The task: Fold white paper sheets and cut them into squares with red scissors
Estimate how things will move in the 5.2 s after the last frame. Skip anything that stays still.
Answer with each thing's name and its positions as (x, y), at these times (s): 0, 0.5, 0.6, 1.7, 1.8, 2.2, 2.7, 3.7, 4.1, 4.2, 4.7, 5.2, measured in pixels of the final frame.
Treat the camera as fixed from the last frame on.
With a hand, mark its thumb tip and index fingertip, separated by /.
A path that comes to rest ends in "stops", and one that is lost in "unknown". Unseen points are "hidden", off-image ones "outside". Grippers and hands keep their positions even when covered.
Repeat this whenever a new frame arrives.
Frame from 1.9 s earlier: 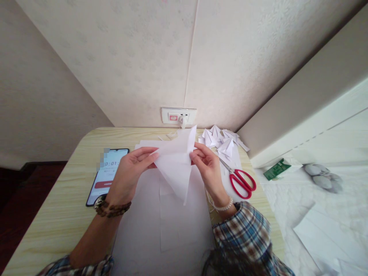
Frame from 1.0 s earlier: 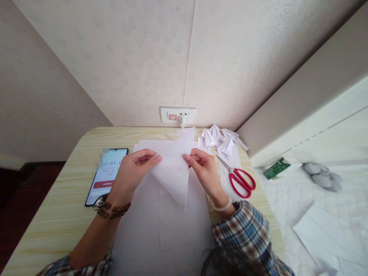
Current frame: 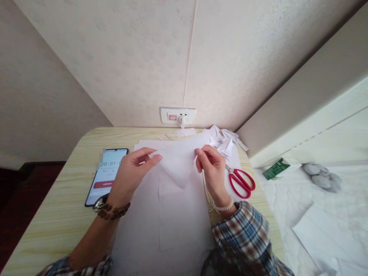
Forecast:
white paper folded into a triangle: (178, 157) (168, 156) (167, 151) (159, 141) (158, 139) (154, 137) (159, 139) (169, 138) (171, 139) (167, 136) (147, 136) (132, 123)
left hand: (163, 157)/(160, 155) (152, 148)/(153, 146) (152, 148)/(149, 147) (154, 154)/(149, 137) (153, 154)/(148, 135) (150, 150)/(139, 132) (153, 153)/(144, 134) (166, 158)/(159, 140) (168, 161)/(160, 144) (165, 160)/(155, 140) (166, 157)/(161, 147) (163, 155)/(156, 151)
right hand: (197, 149)/(196, 161) (185, 174)/(171, 168) (189, 165)/(181, 152) (173, 164)/(175, 176) (174, 164)/(178, 178) (178, 167)/(180, 179) (170, 173)/(171, 177) (175, 157)/(178, 155) (209, 142)/(216, 149) (211, 144)/(218, 149) (178, 167)/(185, 172) (212, 172)/(213, 172)

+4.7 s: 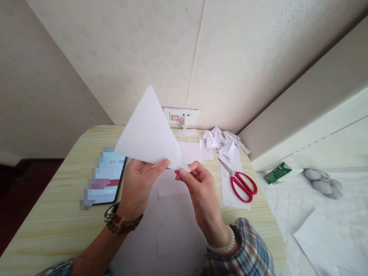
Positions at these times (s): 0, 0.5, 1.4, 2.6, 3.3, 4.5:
white paper folded into a triangle: (149, 136) (135, 121) (109, 117) (134, 131) (140, 142) (139, 138)
red-handled scissors: (238, 179) (238, 179) (212, 179) (189, 186) stops
left hand: (169, 157)/(163, 147) (165, 155)/(158, 151) (155, 150)/(149, 149) (165, 156)/(157, 150) (168, 160)/(159, 150) (169, 161)/(154, 145)
right hand: (181, 169)/(188, 173) (215, 174)/(215, 174) (206, 183)/(208, 179) (177, 186)/(180, 193) stops

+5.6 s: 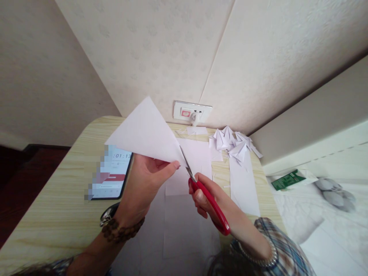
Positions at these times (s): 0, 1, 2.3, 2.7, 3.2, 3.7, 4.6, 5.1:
white paper folded into a triangle: (146, 134) (144, 138) (147, 141) (146, 138) (154, 141) stops
right hand: (193, 187)/(193, 196) (193, 190)/(192, 198) (188, 192)/(191, 199) (185, 195)/(194, 200) (195, 190)/(192, 200) (197, 189)/(192, 201) (196, 194)/(191, 201) (193, 195)/(192, 201)

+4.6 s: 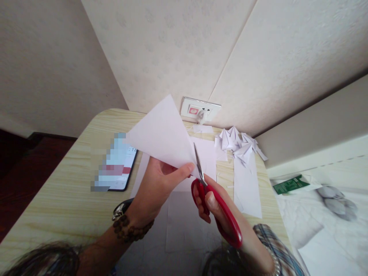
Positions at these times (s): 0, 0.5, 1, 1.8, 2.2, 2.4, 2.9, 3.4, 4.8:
white paper folded into a triangle: (164, 136) (164, 137) (164, 137) (159, 129) (158, 128) (158, 128) (158, 129) (158, 128) (163, 131)
left hand: (193, 163)/(182, 146) (194, 162)/(183, 147) (194, 163)/(184, 149) (185, 150)/(179, 141) (188, 151)/(179, 142) (188, 152)/(178, 140) (187, 151)/(178, 141) (186, 152)/(179, 142) (186, 155)/(182, 145)

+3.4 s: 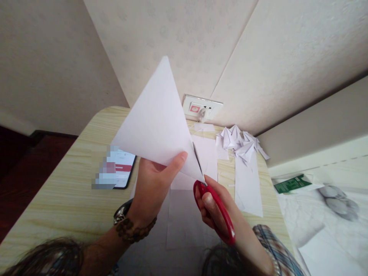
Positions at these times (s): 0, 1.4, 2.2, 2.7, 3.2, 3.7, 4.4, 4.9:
white paper folded into a triangle: (159, 126) (164, 128) (168, 133) (172, 131) (174, 131) (172, 132) (177, 135) (184, 140)
red-handled scissors: (209, 191) (208, 192) (211, 192) (213, 191) (213, 190) (213, 189) (216, 191) (219, 188)
left hand: (187, 150)/(180, 140) (188, 153)/(183, 143) (189, 154)/(183, 144) (192, 156)/(186, 146) (195, 159)/(191, 150) (195, 159)/(190, 150) (198, 161)/(193, 152) (205, 167)/(199, 155)
right hand: (202, 192)/(202, 200) (200, 192)/(201, 200) (205, 191)/(202, 201) (209, 189)/(203, 199) (209, 190)/(203, 198) (207, 190)/(204, 200) (213, 192)/(206, 202) (216, 188)/(208, 198)

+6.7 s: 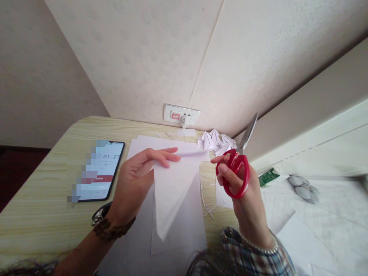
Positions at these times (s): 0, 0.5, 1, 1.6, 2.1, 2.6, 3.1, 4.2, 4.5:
white paper folded into a triangle: (174, 180) (186, 165) (181, 163) (179, 165) (143, 144) (154, 144) (161, 136) (175, 160) (182, 166)
red-handled scissors: (237, 161) (223, 160) (220, 160) (218, 157) (212, 164) (203, 163) (238, 159) (214, 168) (245, 160)
left hand: (171, 163)/(169, 167) (159, 163)/(164, 166) (171, 158)/(169, 152) (173, 159)/(173, 153) (141, 138)/(136, 131) (149, 147)/(152, 166) (164, 151)/(166, 158) (189, 176)/(189, 170) (192, 187)/(187, 192)
right hand: (219, 164)/(221, 163) (199, 164)/(208, 163) (199, 166)/(208, 163) (196, 163)/(208, 161) (195, 168)/(203, 168) (179, 173)/(193, 169) (218, 157)/(220, 157) (191, 172)/(201, 171) (219, 160)/(229, 164)

